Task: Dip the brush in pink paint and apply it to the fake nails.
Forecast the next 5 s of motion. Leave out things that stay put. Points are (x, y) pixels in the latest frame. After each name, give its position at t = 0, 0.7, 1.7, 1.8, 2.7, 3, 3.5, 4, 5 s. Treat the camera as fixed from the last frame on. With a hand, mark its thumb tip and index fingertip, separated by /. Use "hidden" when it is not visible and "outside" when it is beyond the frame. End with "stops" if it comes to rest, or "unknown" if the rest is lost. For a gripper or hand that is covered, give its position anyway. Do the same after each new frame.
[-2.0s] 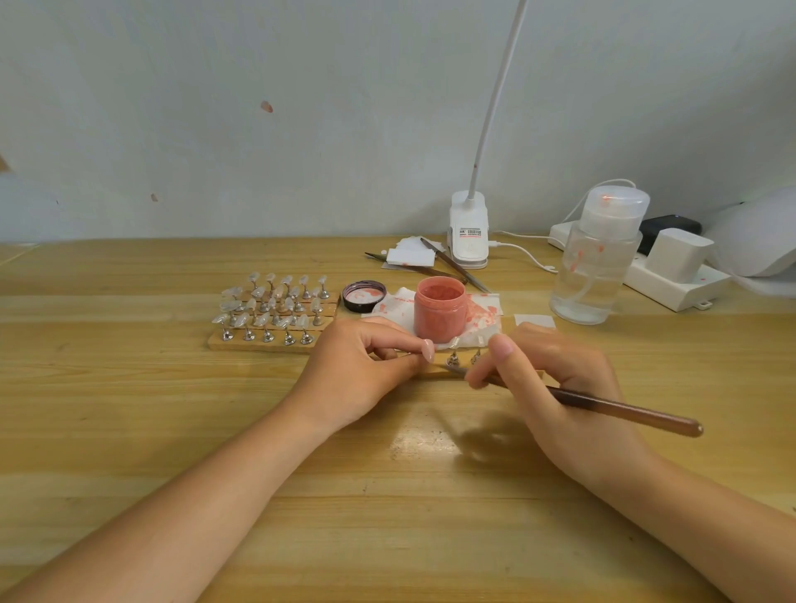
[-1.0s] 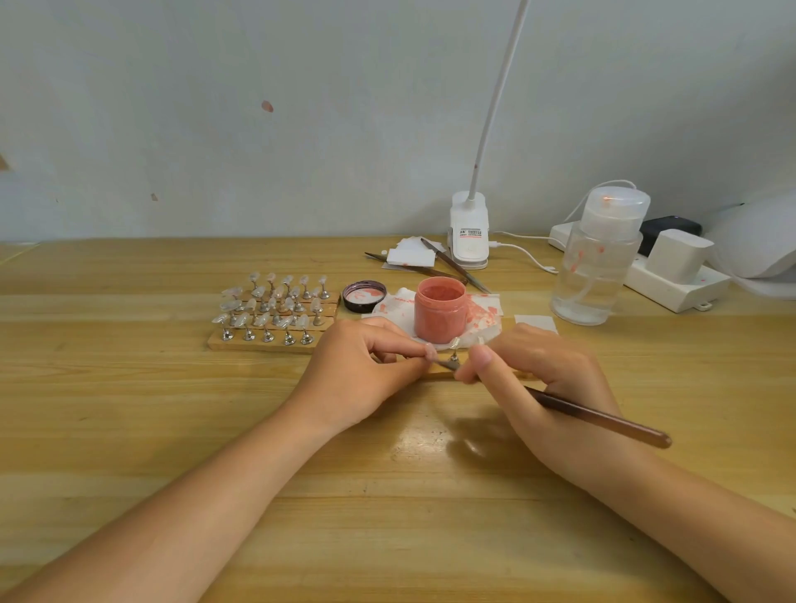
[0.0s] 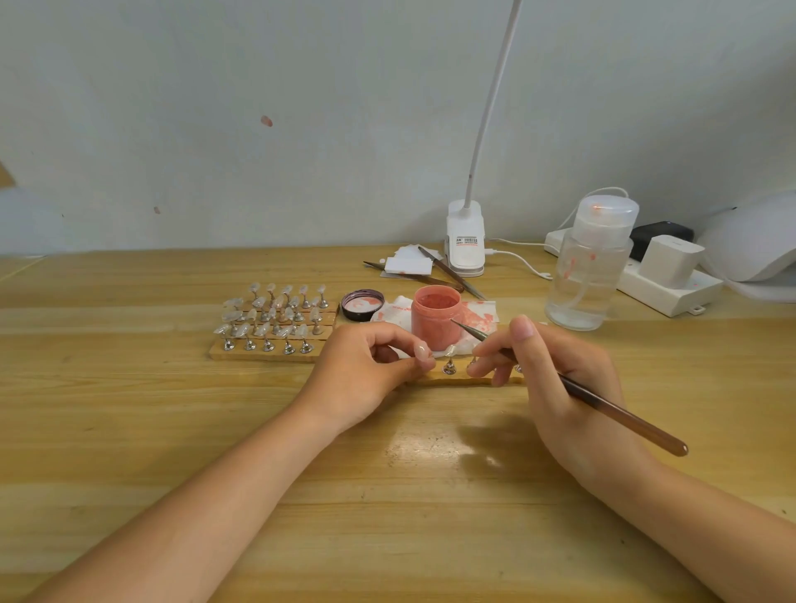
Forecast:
brown-handled nail brush: (570, 385) (571, 381) (587, 373) (588, 372) (564, 246) (478, 242) (499, 227) (539, 219) (576, 403)
fake nail on metal stand: (423, 354) (419, 354) (410, 365) stops
fake nail on metal stand: (449, 362) (449, 362) (441, 360) (441, 360) (430, 338) (429, 334) (429, 330) (428, 333) (432, 338)
left hand: (438, 364)/(431, 364) (444, 366)/(430, 318) (453, 374)/(452, 351) (452, 373)/(452, 355) (441, 343)/(445, 339) (444, 343)/(443, 335) (435, 338)/(442, 332) (430, 341)/(439, 335) (439, 341)/(446, 330)
right hand: (515, 316)/(470, 353) (518, 315)/(476, 351) (555, 301)/(491, 318) (554, 306)/(491, 320) (503, 199)/(500, 255) (430, 222)/(460, 260) (460, 201)/(479, 246) (502, 182)/(508, 233) (528, 319)/(466, 368)

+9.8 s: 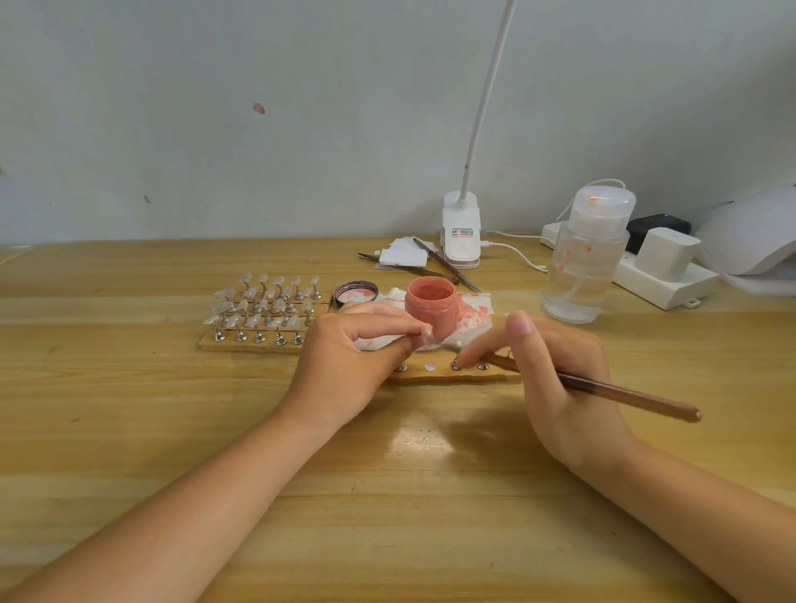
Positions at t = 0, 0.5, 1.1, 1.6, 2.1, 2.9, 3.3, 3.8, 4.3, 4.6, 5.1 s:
brown-handled nail brush: (571, 380) (564, 385) (568, 393) (563, 393) (563, 388) (542, 384) (565, 391) (544, 383) (548, 385) (550, 385) (564, 386)
left hand: (432, 336)/(439, 320) (433, 329)/(427, 330) (421, 335)/(424, 327) (424, 333)/(425, 331) (427, 330)/(422, 332) (425, 327)/(437, 314) (422, 329)/(433, 310) (421, 331)/(436, 314) stops
right hand: (515, 314)/(462, 359) (524, 306)/(464, 336) (514, 313)/(455, 354) (502, 318)/(452, 361) (504, 315)/(453, 356) (496, 317)/(450, 333) (510, 313)/(453, 355) (504, 314)/(451, 346) (507, 313)/(453, 343) (510, 314)/(456, 346) (519, 309)/(462, 344)

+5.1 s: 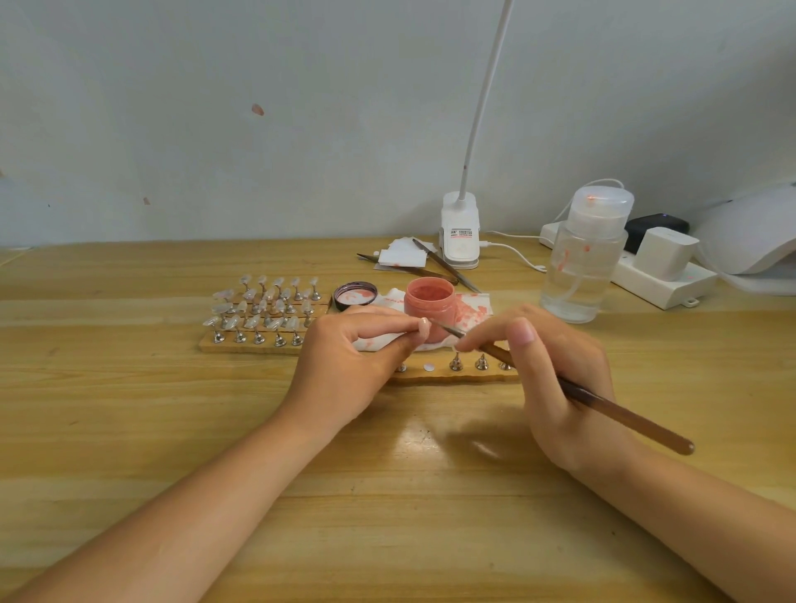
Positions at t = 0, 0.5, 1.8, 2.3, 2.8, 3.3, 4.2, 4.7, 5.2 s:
brown-handled nail brush: (562, 385) (575, 389) (559, 386) (552, 385) (556, 382) (581, 386) (554, 382) (561, 386) (553, 366)
left hand: (433, 331)/(439, 314) (434, 334)/(439, 316) (423, 335)/(437, 327) (424, 334)/(439, 326) (437, 334)/(446, 327) (432, 337)/(437, 332) (428, 336)/(425, 330) (426, 334)/(425, 330) (433, 330)/(439, 324)
right hand: (518, 310)/(461, 345) (525, 311)/(461, 355) (511, 313)/(455, 364) (510, 315)/(452, 351) (514, 311)/(460, 348) (528, 316)/(471, 365) (507, 312)/(456, 345) (503, 313)/(454, 348) (505, 304)/(479, 306)

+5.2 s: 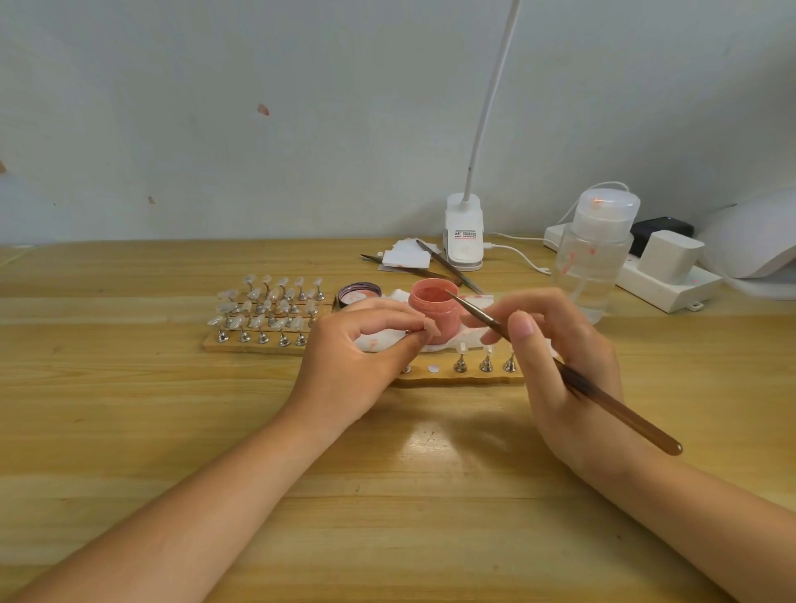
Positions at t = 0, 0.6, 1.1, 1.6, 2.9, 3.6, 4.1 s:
brown-handled nail brush: (561, 369) (520, 360) (506, 357) (496, 359) (526, 361) (539, 226) (464, 241)
fake nail on metal stand: (430, 329) (446, 343) (440, 346) (439, 355) (433, 357) stops
fake nail on metal stand: (461, 359) (461, 359) (461, 359) (461, 359) (455, 346) (422, 317) (420, 317)
left hand: (438, 332)/(445, 325) (449, 350)/(453, 336) (462, 370)/(440, 321) (453, 372)/(437, 334) (472, 365)/(463, 343) (426, 330)/(437, 323) (426, 327)/(435, 318)
right hand: (513, 306)/(486, 308) (428, 366)/(460, 329) (436, 347)/(447, 332) (431, 358)/(443, 341) (447, 359)/(463, 324) (486, 185)/(454, 239) (402, 245)/(451, 263)

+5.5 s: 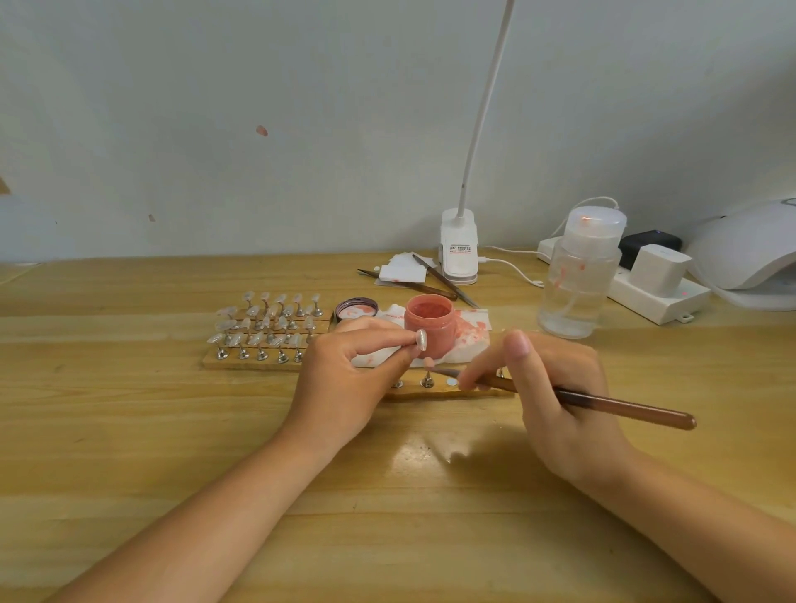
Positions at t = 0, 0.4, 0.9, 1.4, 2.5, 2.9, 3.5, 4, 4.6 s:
brown-handled nail brush: (560, 395) (551, 392) (552, 391) (552, 390) (554, 402) (547, 393) (539, 392) (542, 393) (557, 400)
left hand: (417, 348)/(429, 327) (421, 347)/(432, 334) (422, 348)/(434, 330) (421, 351)/(431, 325) (417, 349)/(422, 343) stops
right hand: (516, 320)/(455, 366) (513, 320)/(455, 354) (511, 320)/(455, 357) (513, 319)/(454, 354) (504, 330)/(451, 372) (504, 324)/(451, 357) (495, 327)/(446, 364) stops

